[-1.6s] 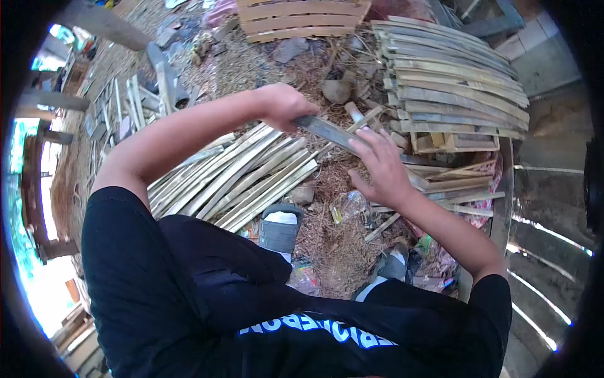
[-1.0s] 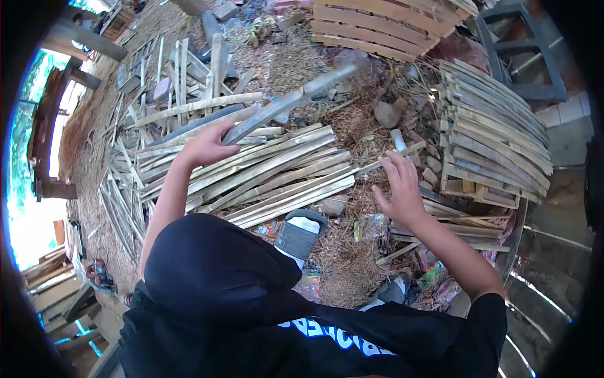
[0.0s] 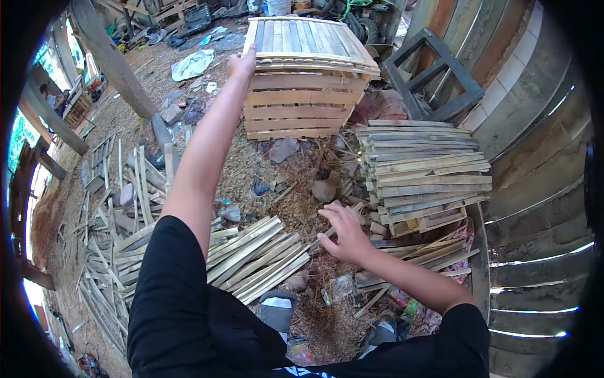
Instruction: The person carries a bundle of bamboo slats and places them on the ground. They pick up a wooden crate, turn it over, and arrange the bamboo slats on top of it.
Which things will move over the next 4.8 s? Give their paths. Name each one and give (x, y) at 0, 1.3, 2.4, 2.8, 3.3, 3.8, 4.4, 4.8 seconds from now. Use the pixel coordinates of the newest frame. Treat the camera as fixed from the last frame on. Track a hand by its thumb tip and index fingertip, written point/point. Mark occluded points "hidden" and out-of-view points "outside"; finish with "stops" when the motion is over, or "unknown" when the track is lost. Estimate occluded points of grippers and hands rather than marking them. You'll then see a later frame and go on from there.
slatted wooden crate: (305, 77) (245, 100) (248, 152) (232, 139) (227, 150) (171, 267) (452, 368) (469, 349)
left hand: (254, 47)/(240, 57) (180, 152)/(184, 150) (171, 146)/(191, 146) (132, 170)/(152, 161) (90, 301)/(106, 280) unknown
right hand: (322, 236)/(323, 212) (281, 85)/(308, 62) (282, 161)/(327, 140) (284, 166)/(324, 119) (458, 97)/(380, 91) unknown

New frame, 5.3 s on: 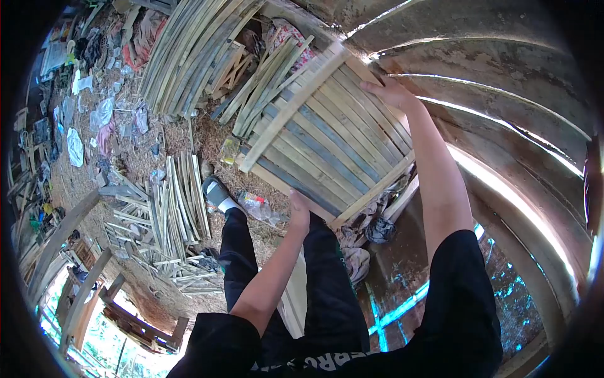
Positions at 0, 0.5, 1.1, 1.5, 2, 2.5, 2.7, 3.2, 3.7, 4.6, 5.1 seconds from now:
slatted wooden crate: (330, 140) (337, 138) (341, 135) (342, 132) (343, 124) (341, 125) (344, 126) (341, 132) stops
bundle of mixed bamboo slats: (267, 85) (267, 85) (267, 85) (267, 85) (265, 78) (265, 83) (256, 86) (210, 124) (200, 146) (146, 166) (151, 174)
thin pale bamboo slat: (257, 133) (257, 133) (257, 133) (257, 133) (257, 133) (257, 133) (257, 133) (257, 133) (259, 108) (184, 130) (164, 171)
left hand: (286, 191)/(294, 188) (308, 187)/(298, 189) (245, 139)/(235, 131) (242, 119)/(234, 101) (269, 103)/(246, 74) (264, 104)/(251, 80) (256, 102)/(250, 88) (220, 130)/(214, 115) (200, 160)/(191, 151) (156, 178)/(147, 170) (149, 183)/(139, 187)
right hand: (359, 86)/(375, 73) (377, 88)/(387, 81) (297, 122)/(318, 102) (290, 117)/(321, 97) (289, 119)/(322, 96) (293, 119)/(310, 101) (297, 121)/(312, 106) (228, 170)/(225, 165) (255, 148)/(257, 140) (208, 179)/(209, 173) (184, 178)/(184, 168)

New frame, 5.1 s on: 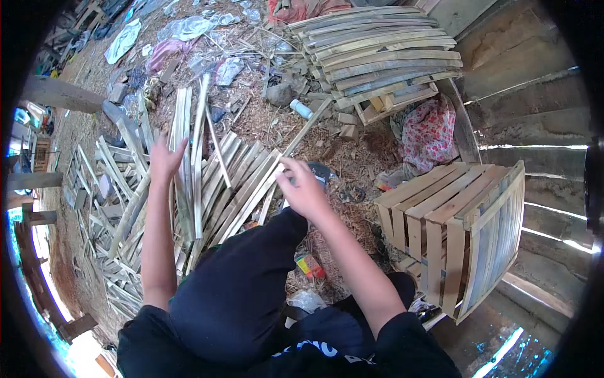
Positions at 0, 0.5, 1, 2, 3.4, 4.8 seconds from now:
slatted wooden crate: (458, 234) (458, 234) (462, 230) (453, 227) (442, 191) (436, 154)
left hand: (185, 141)/(164, 134) (416, 177)/(422, 160) (496, 231)/(501, 199) (489, 208)/(486, 201) (473, 150)/(452, 127) (427, 92)/(426, 79)
right hand: (277, 175)/(281, 161) (463, 269)/(472, 252) (485, 284)/(492, 282) (478, 301)/(478, 292) (493, 282)/(492, 265) (483, 229)/(483, 220)

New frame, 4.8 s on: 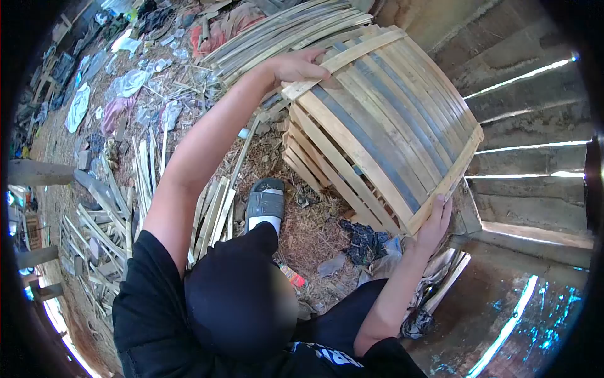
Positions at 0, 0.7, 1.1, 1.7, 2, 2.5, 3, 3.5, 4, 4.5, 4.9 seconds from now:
slatted wooden crate: (379, 132) (381, 134) (385, 138) (378, 133) (384, 143) (385, 144) (381, 139) (383, 136) (384, 135) (379, 134) (379, 134)
left hand: (330, 78)/(334, 65) (346, 112)/(339, 78) (353, 123)/(347, 84) (341, 102)/(335, 74) (356, 122)/(352, 87) (360, 122)/(361, 91) (346, 110)/(350, 81) (347, 113)/(342, 84) (351, 101)/(344, 65) (196, 87)/(199, 77) (203, 77)/(218, 68)
right hand: (441, 194)/(441, 184) (415, 167)/(431, 145) (411, 180)/(430, 158) (401, 161)/(418, 138) (407, 178)/(424, 155) (414, 178)/(430, 161) (407, 168)/(426, 151) (415, 173)/(432, 156) (436, 168)/(455, 154) (387, 174)/(410, 146) (342, 169)/(372, 133)

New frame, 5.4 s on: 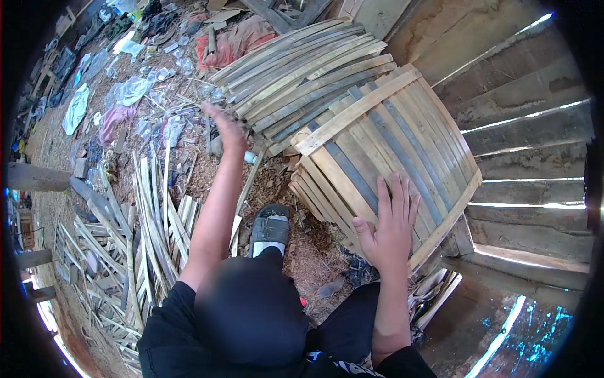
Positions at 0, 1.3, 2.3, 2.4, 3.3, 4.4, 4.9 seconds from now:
bundle of pale bamboo slats: (281, 49) (281, 49) (287, 44) (287, 45) (285, 42) (350, 55) (392, 135)
left hand: (207, 108)/(204, 101) (249, 58)/(248, 53) (258, 62)/(241, 57) (259, 58)/(240, 55) (257, 66)/(244, 58) (296, 116)/(285, 93) (344, 183)/(337, 155)
right hand: (350, 217)/(384, 179) (354, 214)/(382, 178) (361, 212)/(384, 179) (360, 212)/(383, 179) (294, 170)/(310, 127) (382, 142)/(387, 125) (398, 188)/(410, 172)

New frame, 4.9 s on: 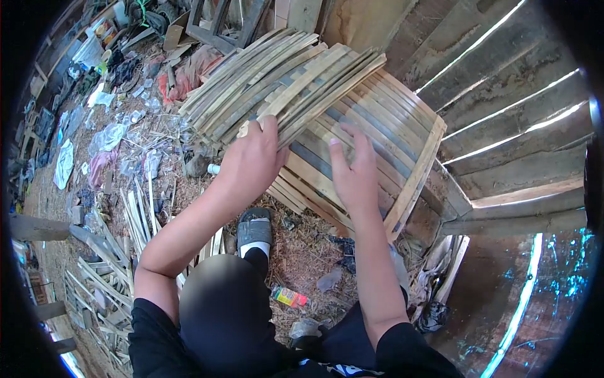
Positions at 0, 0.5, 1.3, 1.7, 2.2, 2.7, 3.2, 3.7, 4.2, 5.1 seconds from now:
bundle of pale bamboo slats: (316, 99) (307, 99) (306, 101) (296, 115) (293, 117) (284, 119) (284, 118) (291, 120) (310, 115) (308, 123)
left hand: (284, 153)/(268, 130) (297, 156)/(294, 113) (296, 154)/(298, 119) (231, 164)/(223, 166) (235, 155)/(228, 144) (218, 184)/(224, 145) (214, 188)/(226, 143) (225, 179)/(239, 137) (266, 199)/(265, 185) (266, 219)/(261, 189)
right hand: (332, 141)/(345, 127) (331, 147)/(347, 127) (327, 149)/(338, 134) (322, 154)/(334, 136) (315, 156)/(329, 135) (314, 152)/(327, 133) (311, 152)/(323, 128) (310, 157)/(317, 128) (318, 162)/(327, 135) (321, 163)/(325, 133)

